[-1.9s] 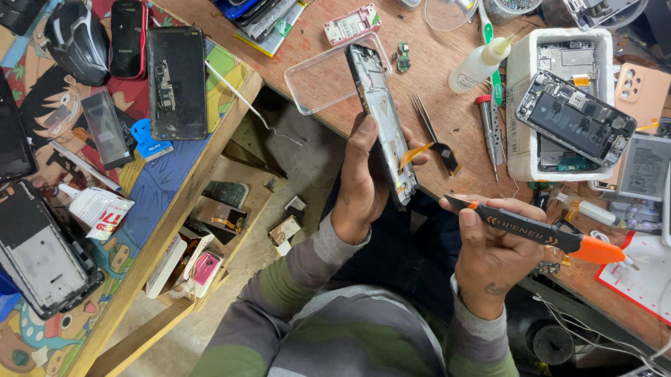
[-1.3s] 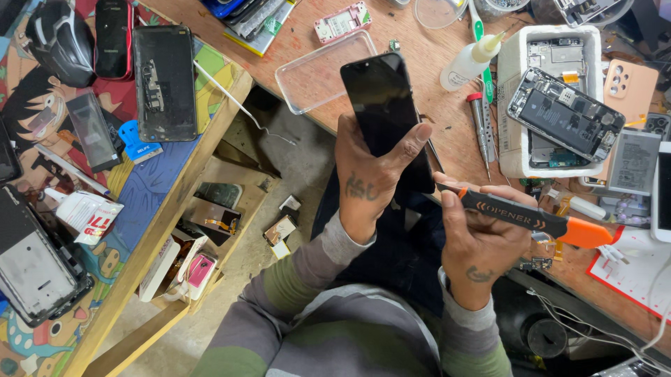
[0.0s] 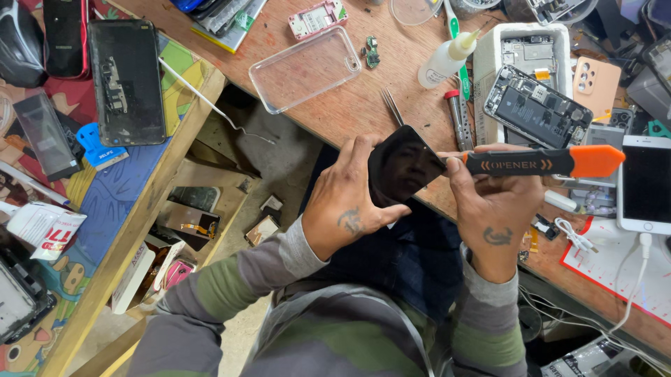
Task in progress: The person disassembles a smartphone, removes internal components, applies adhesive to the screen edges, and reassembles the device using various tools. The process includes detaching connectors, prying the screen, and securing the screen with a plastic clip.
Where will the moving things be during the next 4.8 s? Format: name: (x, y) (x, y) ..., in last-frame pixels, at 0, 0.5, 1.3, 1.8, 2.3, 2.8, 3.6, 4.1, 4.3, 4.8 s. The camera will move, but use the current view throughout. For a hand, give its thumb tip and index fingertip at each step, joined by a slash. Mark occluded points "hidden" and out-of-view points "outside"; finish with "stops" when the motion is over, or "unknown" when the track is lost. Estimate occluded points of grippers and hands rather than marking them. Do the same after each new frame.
black smartphone screen assembly: (396, 174) (386, 166) (382, 163) (375, 168) (357, 148) (351, 147) (348, 180) (357, 205) (359, 208) (361, 211)
black and orange opener knife: (537, 163) (505, 166) (488, 177) (525, 153) (442, 137) (430, 139) stops
needle-tip plastic squeeze bottle: (442, 63) (442, 63) (442, 63) (442, 63) (442, 63) (442, 63) (478, 130) (482, 171) (479, 174) (471, 170)
left hand: (408, 210)/(381, 141) (391, 201)/(372, 132) (387, 195)/(368, 127) (382, 198)/(361, 129) (380, 179)/(332, 116) (376, 174)/(330, 112) (332, 151)/(331, 145) (343, 168)/(348, 168) (347, 171)/(352, 171) (351, 173)/(357, 173)
right hand: (455, 158)/(479, 151) (437, 155)/(460, 149) (430, 152)/(450, 149) (439, 153)/(467, 142) (435, 174)/(468, 131) (436, 88)/(514, 29) (455, 140)/(496, 105) (458, 185)/(487, 150) (455, 185)/(483, 152) (450, 181)/(473, 148)

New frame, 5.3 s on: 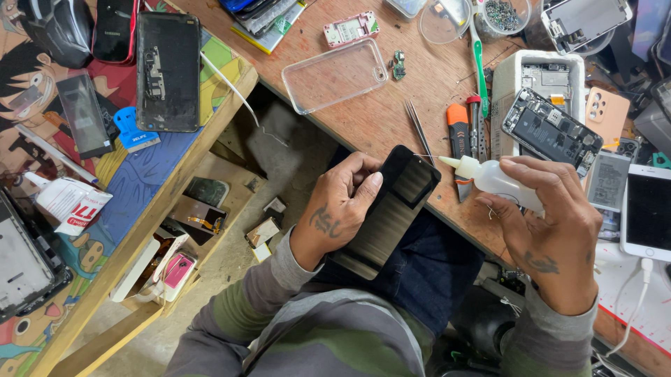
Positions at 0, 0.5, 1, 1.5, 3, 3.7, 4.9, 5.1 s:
black smartphone screen assembly: (387, 212) (390, 211) (387, 208) (386, 204) (385, 181) (388, 183) (367, 179) (366, 175)
needle-tip plastic squeeze bottle: (503, 183) (509, 184) (516, 190) (523, 193) (507, 210) (519, 199) (491, 131) (483, 86)
left hand: (380, 175)/(384, 177) (381, 174)/(385, 175) (377, 174)/(384, 171) (374, 170)/(375, 165) (373, 144)/(375, 145) (372, 143)/(379, 147) (355, 146)/(358, 146) (349, 145)/(353, 144)
right hand: (482, 195)/(509, 163) (486, 196)/(515, 166) (492, 201)/(522, 171) (501, 203)/(532, 177) (488, 220)/(514, 190) (495, 209)/(528, 186) (485, 140)/(530, 113) (458, 95)/(494, 75)

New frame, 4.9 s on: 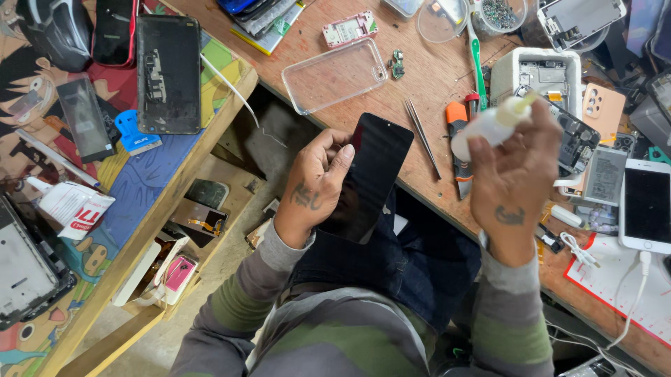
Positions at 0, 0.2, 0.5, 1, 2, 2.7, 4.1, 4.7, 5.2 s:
black smartphone screen assembly: (366, 178) (364, 175) (366, 173) (388, 160) (376, 171) (364, 152) (221, 200) (341, 164) (380, 148)
needle-tip plastic squeeze bottle: (488, 128) (478, 83) (456, 75) (454, 65) stops
blue plastic scraper: (136, 133) (136, 133) (136, 133) (136, 133) (136, 133) (136, 133) (128, 138) (414, 135) (452, 156)
left hand: (352, 146)/(356, 146) (347, 145)/(351, 144) (347, 142)/(351, 141) (368, 137)/(372, 131) (362, 140)/(365, 117) (388, 179)/(343, 105) (248, 222)/(188, 180) (362, 194)/(321, 126) (390, 178)/(363, 108)
right hand: (482, 137)/(526, 108) (454, 92)/(489, 72) (429, 85)/(474, 54) (573, 177)/(586, 172) (453, 186)/(467, 167) (427, 188)/(443, 172) (112, 163)/(108, 140) (408, 132)/(414, 126) (450, 150)/(456, 143)

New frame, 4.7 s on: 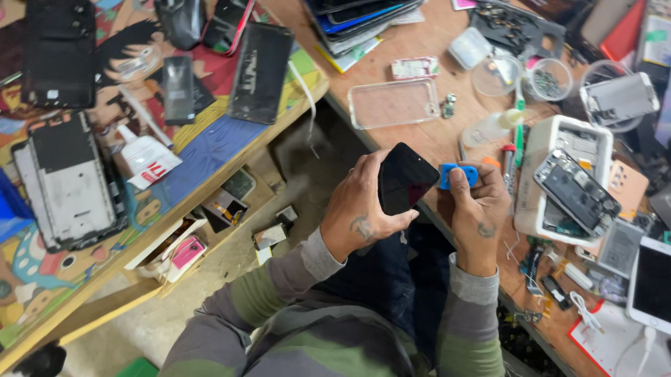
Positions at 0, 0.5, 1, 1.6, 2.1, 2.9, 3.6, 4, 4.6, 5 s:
black smartphone screen assembly: (398, 184) (431, 179) (442, 179) (433, 186) (438, 188) (442, 186) stops
blue plastic scraper: (457, 176) (490, 200) (494, 209) (503, 212) (499, 215) (494, 214) (487, 212) (484, 211) (484, 212) (478, 210)
left hand: (412, 214)/(388, 149) (435, 207)/(425, 142) (438, 207)/(447, 141) (428, 214)/(446, 156) (432, 219)/(460, 166) (438, 217)/(464, 166) (435, 218)/(453, 160) (443, 216)/(454, 159) (446, 216)/(455, 155) (443, 212)/(450, 154)
right hand: (458, 170)/(462, 167) (494, 192)/(497, 188) (493, 201)/(503, 201) (498, 204)/(514, 201) (493, 210)/(510, 203) (486, 210)/(517, 201) (480, 211)/(504, 199) (475, 211)/(498, 196) stops

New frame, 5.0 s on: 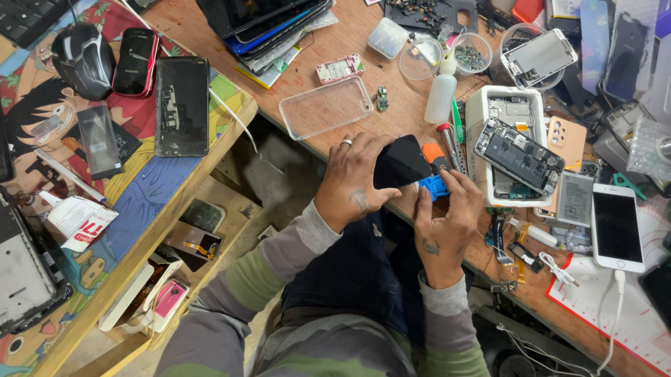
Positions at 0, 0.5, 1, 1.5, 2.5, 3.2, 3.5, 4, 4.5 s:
left hand: (398, 196)/(391, 137) (388, 204)/(384, 140) (388, 206)/(386, 145) (391, 206)/(389, 143) (391, 206)/(386, 147) stops
right hand: (424, 190)/(445, 171) (428, 193)/(448, 175) (428, 181)/(451, 163) (428, 182)/(448, 164) (433, 180)/(452, 158) (424, 183)/(437, 163) (430, 181)/(449, 162) (427, 183)/(441, 169) (423, 182)/(435, 168)

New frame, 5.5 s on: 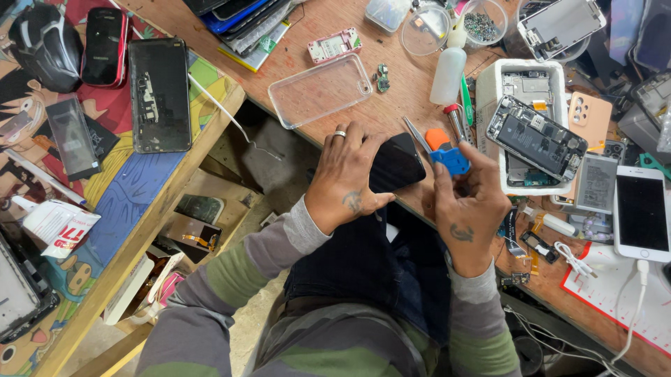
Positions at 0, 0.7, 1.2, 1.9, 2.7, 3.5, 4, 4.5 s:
blue plastic scraper: (450, 160) (438, 154) (431, 158) (435, 154) (452, 174) (442, 175) stops
right hand: (437, 165)/(461, 144) (431, 158)/(450, 136) (427, 160)/(440, 143) (428, 160)/(444, 138) (443, 181)/(465, 155) (433, 180)/(451, 156) stops

